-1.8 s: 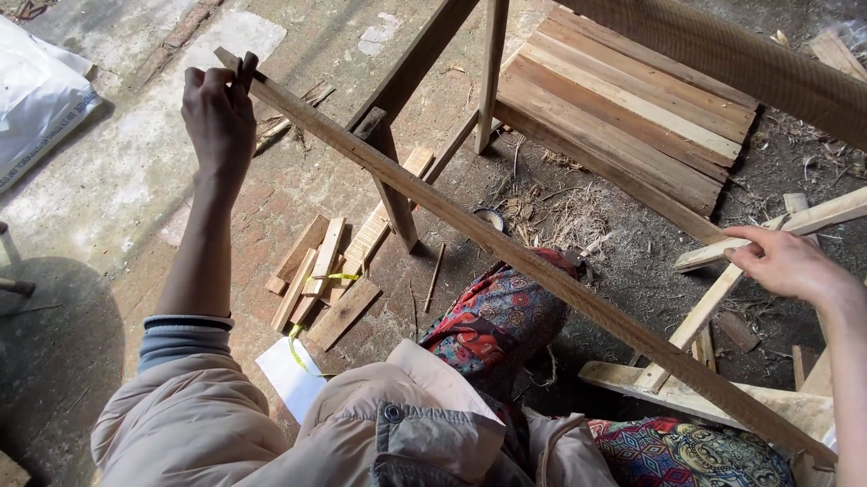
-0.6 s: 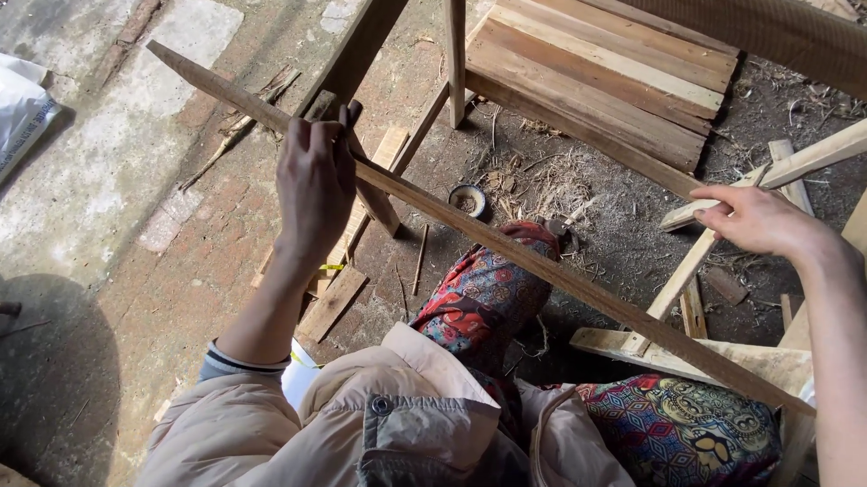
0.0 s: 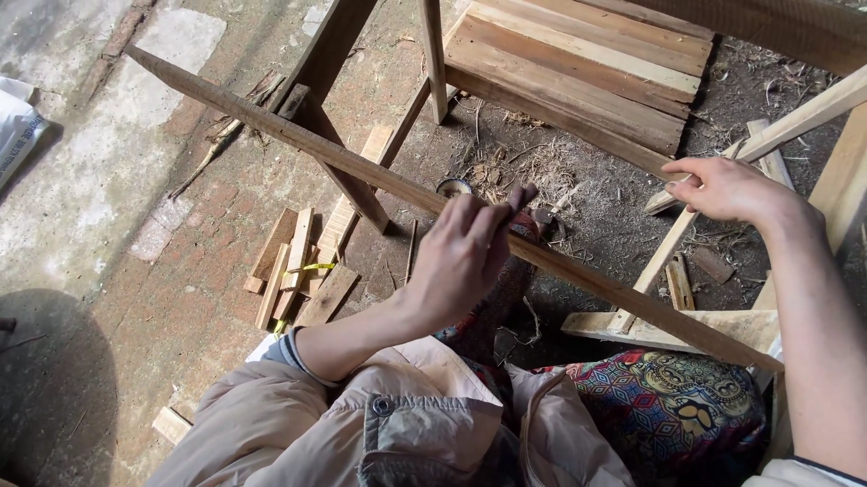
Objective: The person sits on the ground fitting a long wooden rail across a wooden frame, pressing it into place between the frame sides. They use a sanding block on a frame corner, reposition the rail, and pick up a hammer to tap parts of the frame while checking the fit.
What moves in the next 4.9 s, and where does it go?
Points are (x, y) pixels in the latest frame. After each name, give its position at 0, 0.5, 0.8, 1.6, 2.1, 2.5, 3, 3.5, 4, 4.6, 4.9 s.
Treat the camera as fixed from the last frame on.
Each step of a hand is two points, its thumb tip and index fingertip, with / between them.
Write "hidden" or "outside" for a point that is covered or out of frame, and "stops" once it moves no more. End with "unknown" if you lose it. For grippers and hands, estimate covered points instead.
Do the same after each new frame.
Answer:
wooden frame with long rail: (440, 206) (497, 246) (480, 253) (491, 247) (481, 268) (509, 276) (509, 279) (509, 278) (505, 277) (451, 294) (469, 286)
dark sanding block: (520, 199) (685, 302) (658, 283) (243, 56) (309, 45) (303, 54) (306, 64) (306, 60) (302, 62) (289, 70) (274, 66)
left hand: (502, 228)/(507, 203) (649, 329)/(671, 300) (619, 309)/(659, 274) (231, 77)/(225, 36) (291, 64)/(306, 29) (292, 66)/(301, 37) (307, 89)/(311, 39) (305, 85)/(317, 37) (301, 90)/(311, 37) (291, 96)/(301, 48) (278, 91)/(286, 45)
right hand: (675, 187)/(673, 171) (676, 198)/(672, 183) (664, 204)/(661, 188) (683, 204)/(673, 192) outside outside/(842, 191) outside/(835, 196) outside/(830, 202) outside/(841, 170) (820, 168)/(780, 159) (837, 158)/(792, 147)

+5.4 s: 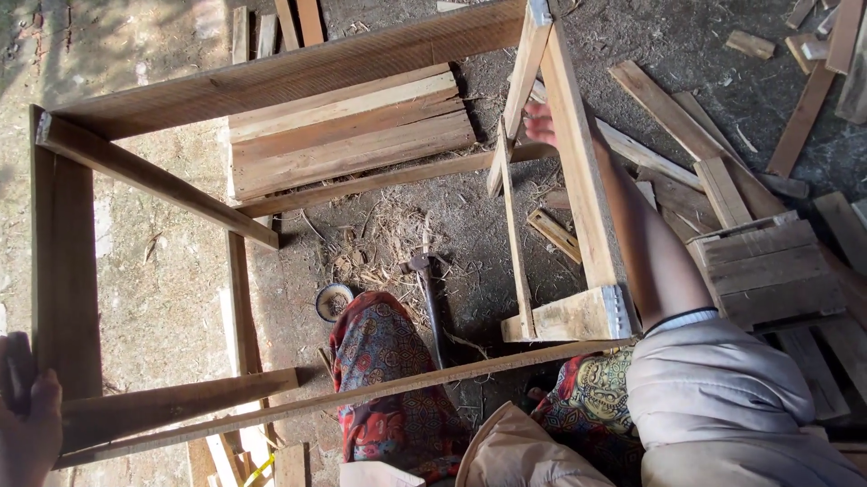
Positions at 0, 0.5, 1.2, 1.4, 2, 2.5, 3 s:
wooden frame with long rail: (359, 395) (362, 404) (355, 392) (344, 406) (346, 394) (338, 382) (348, 345)
dark sanding block: (19, 365) (29, 319) (27, 302) (25, 301) (17, 295) (7, 286) (14, 264)
left hand: (43, 380)/(17, 342) (80, 339)/(28, 299) (71, 315)/(44, 293) (72, 314)/(72, 317) (72, 321)/(33, 300) (61, 310)/(8, 286) (55, 277)/(21, 255)
right hand: (554, 100)/(538, 95) (509, 125)/(525, 101) (509, 123)/(532, 96) (489, 122)/(521, 100) (501, 125)/(512, 116) (508, 156)/(523, 122) (530, 237)/(527, 239)

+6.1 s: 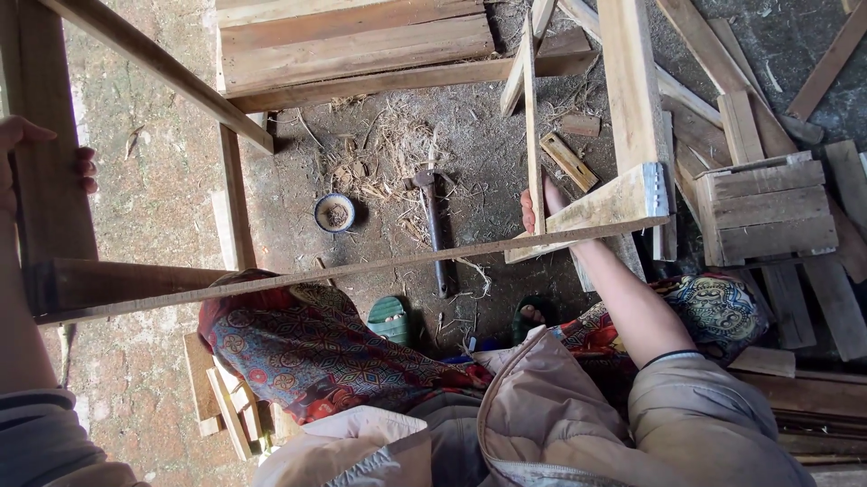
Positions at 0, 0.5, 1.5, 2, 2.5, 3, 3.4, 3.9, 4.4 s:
wooden frame with long rail: (366, 266) (367, 269) (371, 280) (373, 287) (372, 289) (376, 287) stops
claw hammer: (433, 226) (433, 226) (433, 226) (427, 222) (429, 209) (422, 178) (436, 192) (427, 173) (425, 165)
right hand: (543, 168)/(528, 207) (542, 172)/(521, 206) (462, 283)/(465, 285) (433, 281)/(447, 269) (435, 252)/(439, 257) (429, 238)/(417, 235) (437, 240)/(438, 240) (433, 231)/(437, 232) (431, 223)/(436, 226)

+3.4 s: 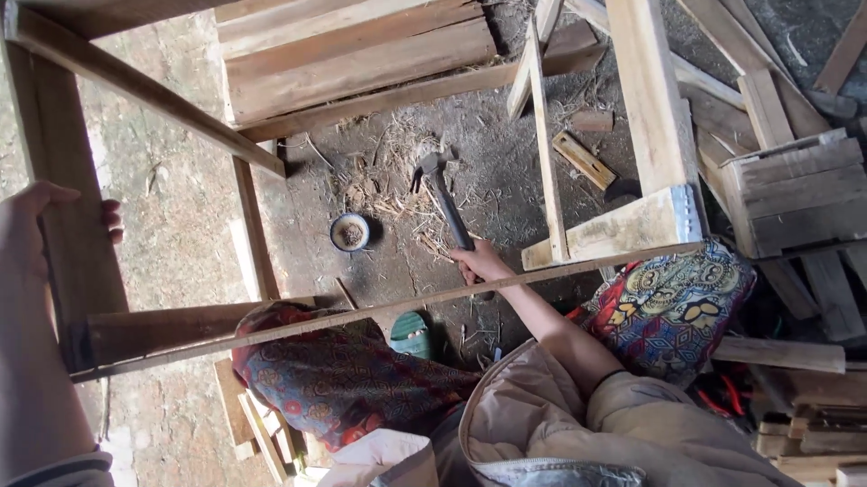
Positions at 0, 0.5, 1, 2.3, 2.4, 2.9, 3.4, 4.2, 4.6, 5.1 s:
wooden frame with long rail: (393, 307) (395, 300) (392, 305) (387, 314) (387, 314) (387, 314) (387, 314) (384, 342) (391, 329) (395, 324)
dark sanding block: hidden (18, 176) (11, 181) (23, 380) outside hidden hidden hidden hidden hidden
claw hammer: (448, 210) (437, 196) (433, 189) (449, 211) (448, 211) (455, 207) (459, 214) (478, 165) (483, 155) (470, 153)
left hand: (69, 195)/(114, 201) (56, 196)/(62, 187) (58, 199)/(44, 186) (42, 377)/(5, 377) outside/(334, 457) (437, 267)/(425, 260) (465, 229)/(461, 235) (493, 200)/(491, 210) (498, 189)/(499, 190) (493, 183)/(493, 183)
right hand: (452, 254)/(453, 253) (448, 247)/(452, 248) (445, 239)/(451, 241) (460, 207)/(459, 209) (459, 207)/(459, 206) (459, 203)/(460, 207) (452, 319)/(437, 291) (606, 21)/(600, 17) outside outside

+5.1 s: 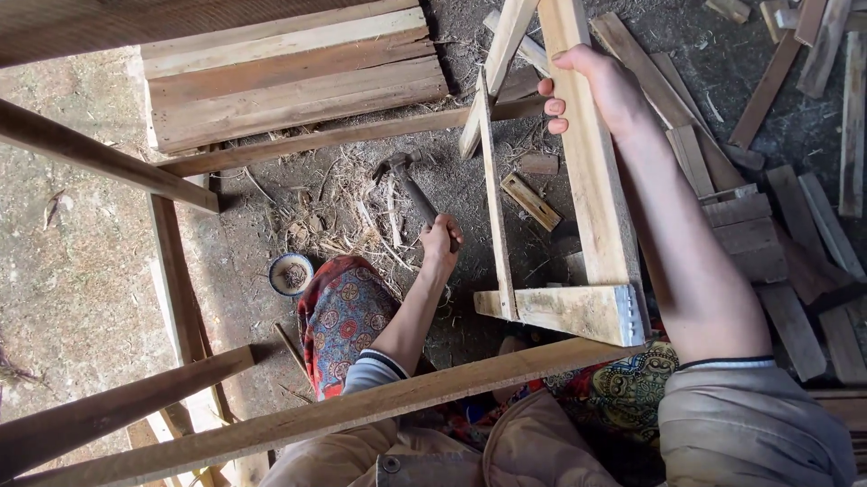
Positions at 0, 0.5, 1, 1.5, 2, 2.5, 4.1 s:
wooden frame with long rail: (332, 413) (327, 416) (323, 426) (329, 423) (325, 422) (320, 424) (352, 365)
claw hammer: (420, 200) (447, 184) (411, 203) (389, 207) (416, 199) (443, 194) (365, 266)
left hand: (448, 217)/(448, 217) (465, 210)/(465, 210) (443, 215)/(443, 216) (423, 213)/(422, 215) (447, 216)/(445, 216) (465, 223)/(461, 224) outside
right hand: (560, 60)/(543, 55) (546, 51)/(529, 48) (550, 56)/(530, 46) (558, 66)/(539, 51) (564, 70)/(540, 49) (566, 72)/(539, 47) (582, 54)/(601, 16)

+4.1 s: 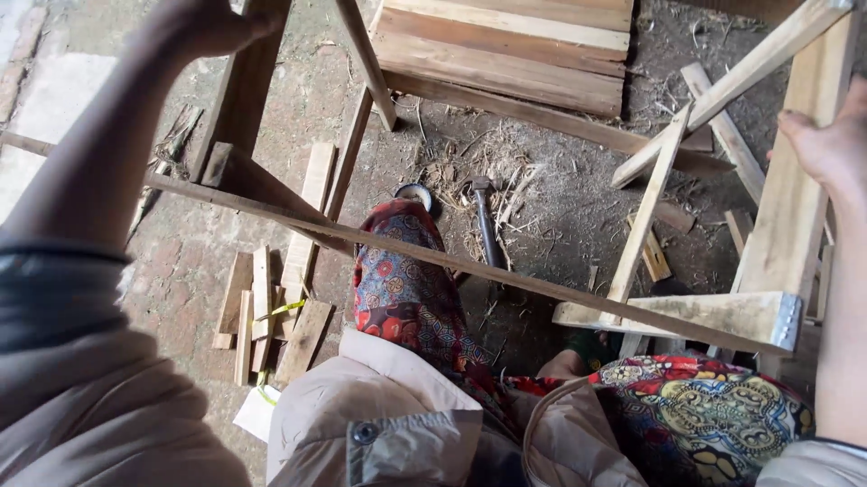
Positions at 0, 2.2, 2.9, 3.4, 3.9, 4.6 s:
wooden frame with long rail: (467, 266) (488, 296) (456, 248) (462, 245) (461, 235) (446, 249)
right hand: (790, 115)/(825, 89) (825, 128)/(814, 123) (757, 115)/(827, 90) (764, 127)/(835, 74) (767, 124)/(839, 72) (758, 96)/(840, 29)

